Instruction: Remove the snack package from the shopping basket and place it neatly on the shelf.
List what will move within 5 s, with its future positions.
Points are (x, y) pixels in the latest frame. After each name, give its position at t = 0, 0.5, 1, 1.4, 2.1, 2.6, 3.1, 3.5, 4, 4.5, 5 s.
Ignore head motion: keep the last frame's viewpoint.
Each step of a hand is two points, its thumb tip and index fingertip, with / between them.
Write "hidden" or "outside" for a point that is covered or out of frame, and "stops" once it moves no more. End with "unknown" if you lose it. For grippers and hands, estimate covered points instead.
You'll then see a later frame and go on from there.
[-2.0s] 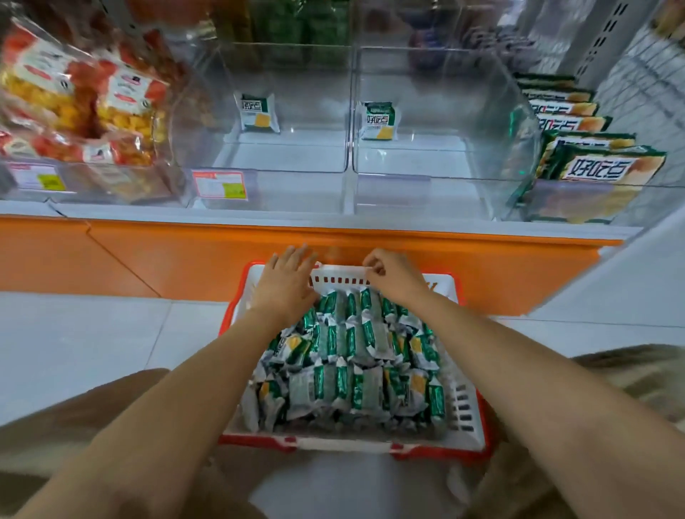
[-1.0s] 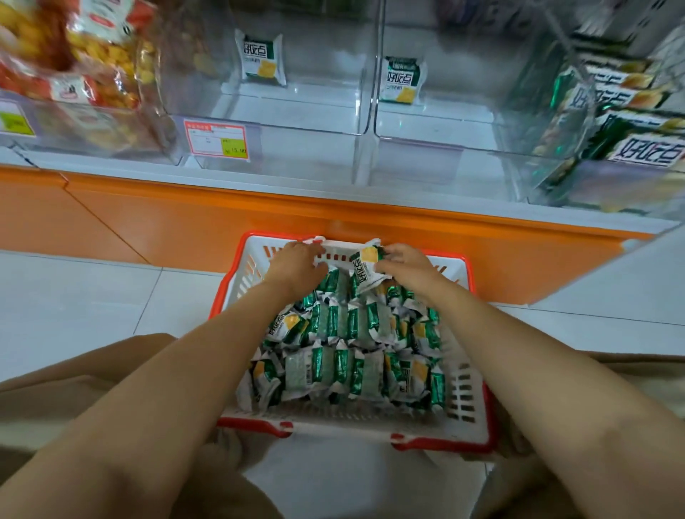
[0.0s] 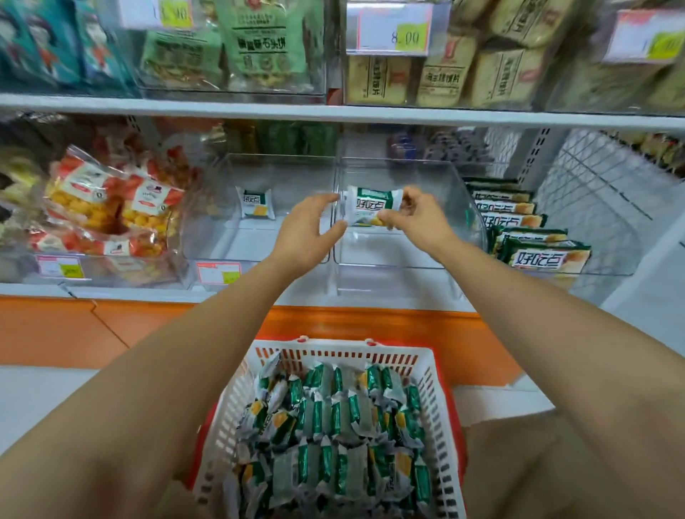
green and white snack packet: (371, 207) (364, 221) (363, 222) (361, 219) (360, 210) stops
green and white snack packet: (362, 412) (362, 412) (362, 412) (362, 412) (362, 412) (360, 413) (351, 368) (343, 331) (364, 214) (361, 224) (359, 225)
left hand: (342, 220)/(336, 197) (338, 228)/(337, 202) (337, 226)/(335, 201) (337, 231)/(333, 201) (302, 366)/(310, 336) (297, 375)/(295, 337) (317, 357)/(316, 364) (328, 331)/(325, 323) (329, 238)/(325, 213) (338, 228)/(333, 206) (337, 231)/(332, 208)
right hand: (379, 217)/(387, 209) (364, 224)/(376, 209) (361, 223)/(380, 209) (368, 217)/(382, 203) (341, 331)/(347, 338) (337, 398)/(359, 399) (361, 361)/(363, 354) (354, 334)/(363, 323) (374, 221)/(385, 204) (363, 234)/(372, 217) (359, 234)/(373, 214)

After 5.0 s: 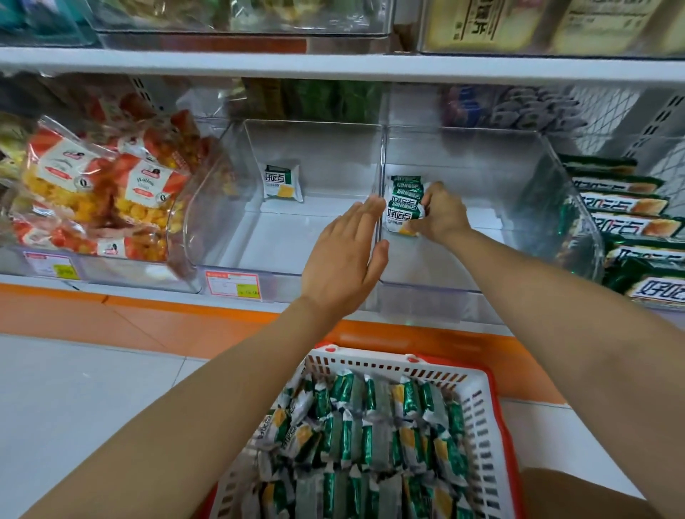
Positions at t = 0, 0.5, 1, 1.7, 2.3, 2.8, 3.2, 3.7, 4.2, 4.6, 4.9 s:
green and white snack packet: (377, 395) (377, 395) (377, 395) (374, 389) (381, 388) (376, 350) (396, 279) (420, 224) (408, 225) stops
left hand: (384, 238)/(377, 202) (384, 244)/(375, 201) (345, 349)/(350, 313) (318, 383)/(316, 344) (323, 383)/(323, 370) (360, 380)/(361, 369) (377, 314)/(368, 266) (382, 278)/(379, 221) (379, 278)/(378, 224) (378, 279)/(378, 224) (371, 291)/(379, 233)
right hand: (405, 228)/(425, 203) (419, 218)/(431, 201) (393, 300)/(393, 290) (359, 402)/(366, 370) (377, 398)/(382, 371) (372, 376)/(388, 360) (406, 318)/(422, 289) (422, 238)/(436, 218) (404, 235)/(422, 212) (411, 239)/(429, 210) (418, 227)/(430, 209)

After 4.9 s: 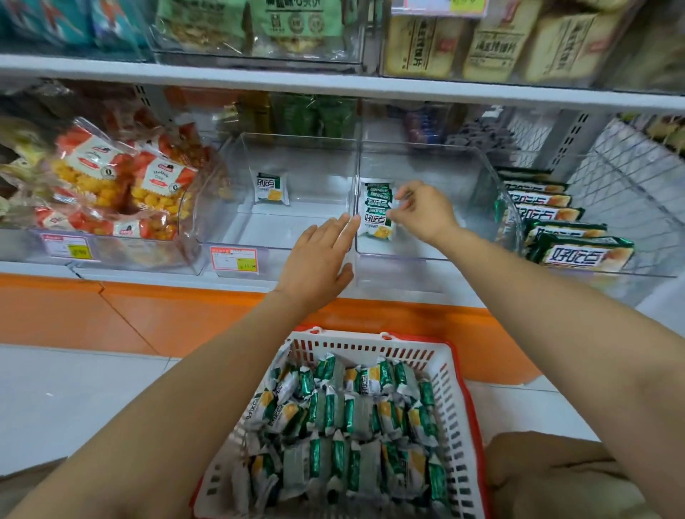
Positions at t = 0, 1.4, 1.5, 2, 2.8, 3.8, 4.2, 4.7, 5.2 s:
green and white snack packet: (356, 415) (368, 415) (364, 406) (362, 326) (388, 220) (376, 232) stops
left hand: (350, 260)/(356, 213) (313, 357)/(309, 323) (315, 357)/(311, 326) (360, 333)/(353, 327) (354, 246)/(354, 207) (354, 254)/(353, 210) (337, 291)/(343, 254) (313, 353)/(313, 321) (296, 352)/(291, 320)
right hand: (387, 214)/(395, 200) (357, 403)/(366, 395) (363, 394)/(367, 383) (366, 332)/(371, 311) (392, 230)/(407, 208) (387, 237)/(396, 215) (376, 239)/(373, 238) (345, 353)/(344, 332) (317, 398)/(329, 381)

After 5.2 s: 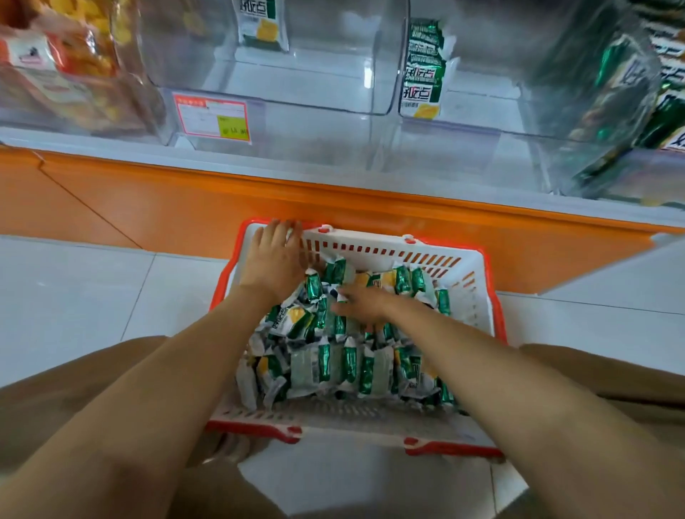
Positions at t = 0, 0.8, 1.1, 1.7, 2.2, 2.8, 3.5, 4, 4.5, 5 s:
green and white snack packet: (340, 319) (374, 256) (453, 127) (436, 86) (422, 107) stops
green and white snack packet: (402, 281) (402, 281) (402, 281) (402, 281) (402, 281) (402, 281) (402, 281) (397, 276) (408, 269) (399, 227)
left hand: (302, 254)/(296, 215) (313, 217)/(321, 195) (337, 160)/(349, 125) (392, 123)/(397, 58) (385, 130)/(393, 64) (384, 138)/(399, 58) (345, 240)/(348, 198) (338, 257)/(337, 222) (337, 262)/(339, 225) (387, 231)/(385, 233)
right hand: (327, 304)/(339, 285) (382, 256)/(382, 224) (460, 135)/(474, 93) (443, 100)/(456, 67) (429, 128)/(443, 96) (456, 80)/(459, 67) (400, 237)/(398, 239) (383, 276)/(401, 263) (398, 276)/(414, 259) (392, 249)/(413, 223)

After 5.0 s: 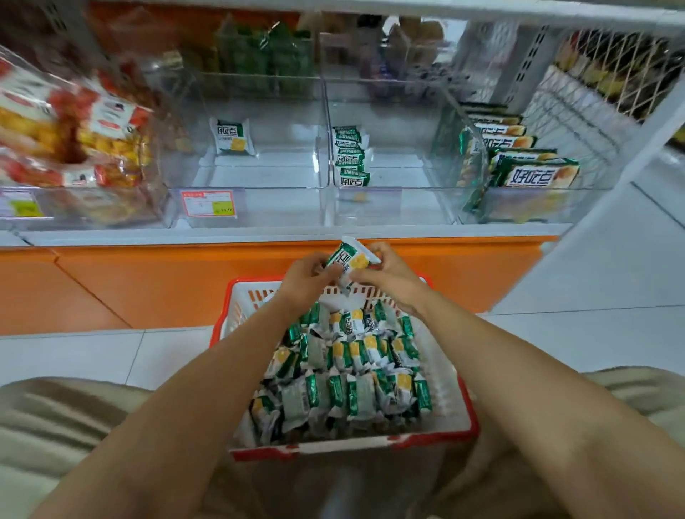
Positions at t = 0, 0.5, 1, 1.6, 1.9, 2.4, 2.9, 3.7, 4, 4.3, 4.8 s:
green and white snack packet: (350, 260) (355, 185) (364, 168) (352, 185) stops
green and white snack packet: (384, 316) (384, 316) (384, 316) (384, 316) (384, 316) (384, 316) (382, 312) (383, 309) (372, 291) (359, 276) (377, 169)
left hand: (341, 264)/(341, 266) (350, 190)/(340, 170) (327, 197)/(330, 152) (324, 195)/(329, 157) (324, 201)/(329, 158) (333, 263)/(346, 232) (333, 304)/(330, 270) (325, 308)/(322, 272) (344, 292)/(341, 289) (356, 279)/(352, 278) (346, 193)/(335, 160)
right hand: (348, 277)/(360, 257) (360, 193)/(366, 170) (366, 175)/(375, 156) (357, 193)/(366, 177) (367, 170)/(373, 163) (381, 211)/(385, 225) (385, 312)/(386, 310) (380, 302)/(392, 290) (370, 299)/(377, 283) (363, 276)/(371, 266) (391, 171)/(397, 158)

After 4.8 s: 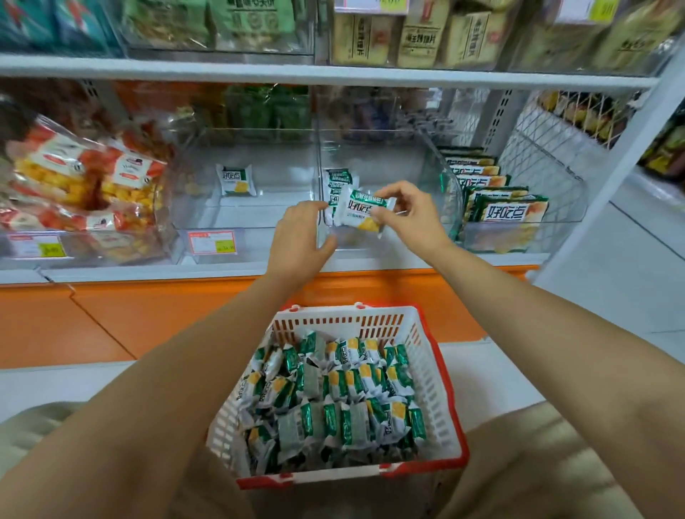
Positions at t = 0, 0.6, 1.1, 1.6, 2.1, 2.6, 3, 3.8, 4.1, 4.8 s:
green and white snack packet: (362, 210) (350, 222) (349, 241) stops
green and white snack packet: (371, 351) (371, 351) (371, 351) (371, 351) (370, 351) (368, 351) (359, 342) (357, 225) (365, 201) (353, 227)
left hand: (334, 231)/(324, 202) (322, 250)/(323, 206) (316, 253)/(323, 206) (328, 287)/(338, 267) (324, 329)/(324, 298) (314, 342)/(315, 305) (326, 327)/(329, 317) (344, 242)/(326, 212) (331, 244)/(326, 205) (341, 250)/(344, 220)
right hand: (373, 211)/(379, 200) (356, 224)/(358, 213) (363, 214)/(363, 218) (364, 245)/(360, 253) (366, 339)/(367, 346) (360, 372)/(369, 359) (370, 339)/(374, 334) (372, 223)/(372, 213) (372, 198)/(373, 189) (359, 215)/(354, 223)

